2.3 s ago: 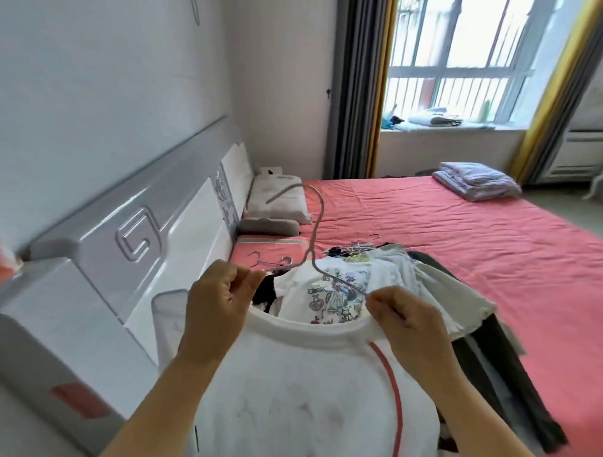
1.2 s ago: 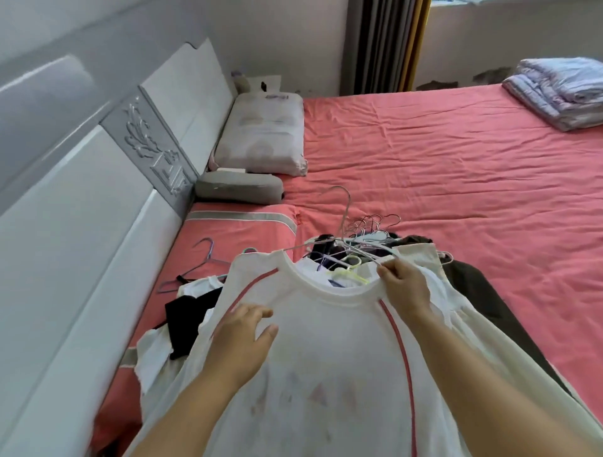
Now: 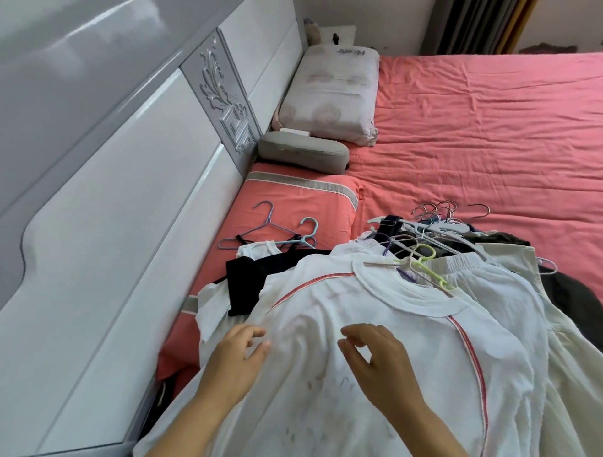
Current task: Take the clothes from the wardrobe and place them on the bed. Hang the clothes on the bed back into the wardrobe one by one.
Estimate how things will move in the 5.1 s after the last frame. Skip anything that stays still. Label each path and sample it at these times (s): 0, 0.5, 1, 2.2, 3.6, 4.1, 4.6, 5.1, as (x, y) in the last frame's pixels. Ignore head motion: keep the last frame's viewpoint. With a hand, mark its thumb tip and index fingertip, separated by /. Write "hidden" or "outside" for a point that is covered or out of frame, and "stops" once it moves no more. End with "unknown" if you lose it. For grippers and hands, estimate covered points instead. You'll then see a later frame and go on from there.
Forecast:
white red-striped shirt on pink hanger: (344, 382) (344, 382) (378, 375) (339, 355) outside hidden hidden hidden
left hand: (267, 337)/(267, 326) (289, 296)/(291, 290) (393, 266)/(391, 249) (312, 226)/(288, 251) unknown
right hand: (340, 343)/(339, 337) (365, 336)/(368, 330) (444, 306)/(449, 298) (430, 265)/(428, 268) unknown

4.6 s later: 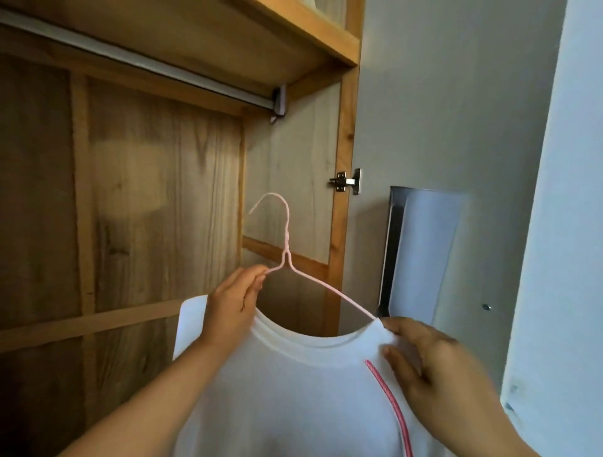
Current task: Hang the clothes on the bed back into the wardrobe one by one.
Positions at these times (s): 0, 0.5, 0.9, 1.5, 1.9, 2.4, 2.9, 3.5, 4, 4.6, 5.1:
white red-striped shirt on pink hanger: (297, 410) (206, 294) (177, 253) (135, 241) (83, 229) outside outside outside (13, 197) (13, 197) hidden
left hand: (260, 282)/(269, 269) (188, 221)/(181, 233) (172, 193)/(168, 189) (146, 199)/(145, 206) (72, 160)/(71, 171) outside outside outside (99, 203)/(100, 199) (195, 364)/(197, 357) outside
right hand: (380, 339)/(369, 317) (243, 259)/(238, 248) (203, 225)/(194, 217) (126, 210)/(129, 206) (107, 197)/(115, 183) (39, 140)/(47, 131) (54, 147)/(62, 142) (63, 171)/(71, 167) (123, 225)/(126, 216) (223, 357)/(225, 356) outside

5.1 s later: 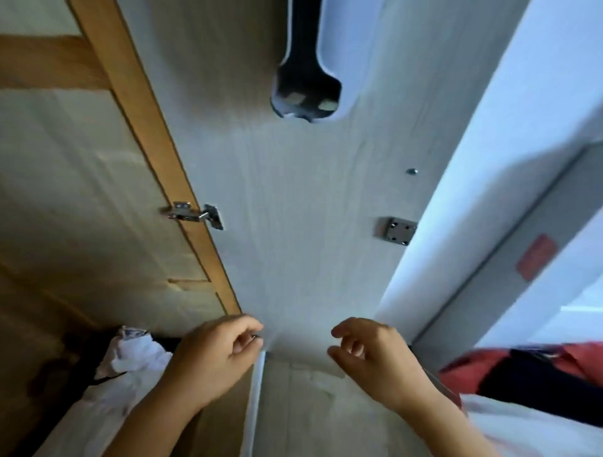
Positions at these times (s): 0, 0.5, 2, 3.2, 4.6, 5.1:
left hand: (264, 343)/(268, 335) (550, 411)/(564, 413) outside outside unknown
right hand: (329, 350)/(327, 337) outside outside outside (327, 253)/(314, 271) unknown

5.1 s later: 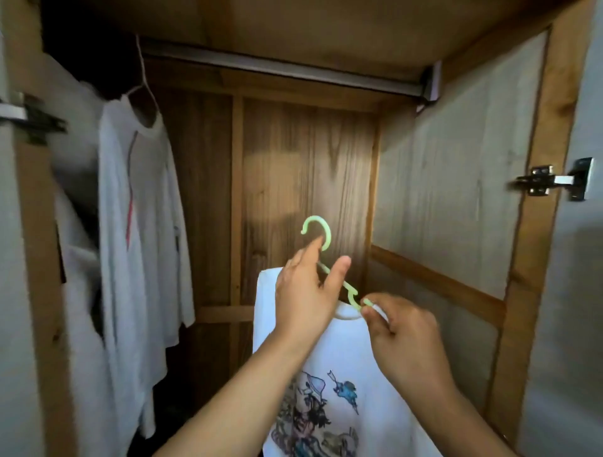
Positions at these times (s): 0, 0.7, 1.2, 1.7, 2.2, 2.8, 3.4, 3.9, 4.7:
white cartoon T-shirt on green hanger: (334, 396) (245, 248) (238, 210) (211, 180) (159, 161) (153, 155) (171, 171) (189, 188) hidden
left hand: (346, 256)/(324, 234) (247, 170)/(251, 170) (228, 141)/(233, 143) (210, 109)/(211, 116) (157, 64)/(156, 74) (152, 62)/(148, 64) (190, 86)/(184, 83) (208, 202)/(198, 192) unknown
right hand: (365, 303)/(358, 305) (240, 210)/(247, 177) (223, 175)/(224, 149) (200, 145)/(222, 98) (208, 135)/(213, 119) (216, 154)/(223, 140) (229, 157)/(237, 146) (220, 216)/(225, 201) unknown

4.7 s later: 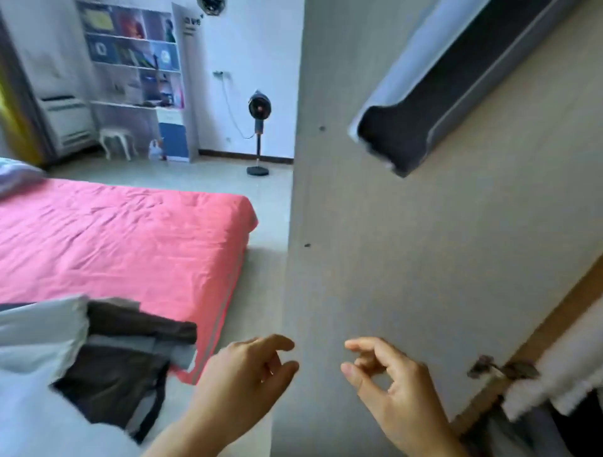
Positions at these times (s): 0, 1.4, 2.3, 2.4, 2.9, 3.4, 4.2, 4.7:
left hand: (296, 370)/(299, 353) outside outside outside outside outside (220, 258)/(234, 270) outside
right hand: (343, 372)/(341, 340) outside outside outside outside outside outside/(447, 355) unknown

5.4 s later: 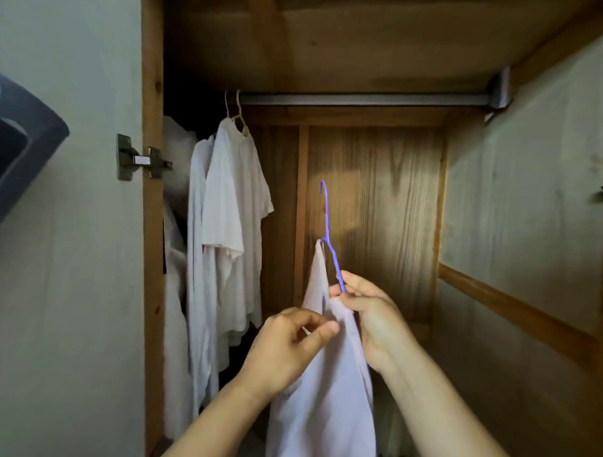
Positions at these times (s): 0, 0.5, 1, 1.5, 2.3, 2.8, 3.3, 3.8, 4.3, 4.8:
pink top on purple hanger: (325, 386) (297, 313) (274, 238) (239, 208) (237, 221) (246, 231) (246, 231) hidden hidden hidden
left hand: (340, 325)/(332, 330) (290, 251)/(285, 263) (248, 162)/(246, 171) (214, 127)/(211, 134) (217, 134)/(211, 136) (243, 203)/(237, 193) (147, 423)/(147, 418) unknown
right hand: (336, 300)/(328, 277) (293, 255)/(300, 231) (302, 244)/(310, 226) (285, 235)/(291, 222) (297, 232)/(303, 221) (285, 249)/(290, 238) (180, 381)/(180, 367) unknown

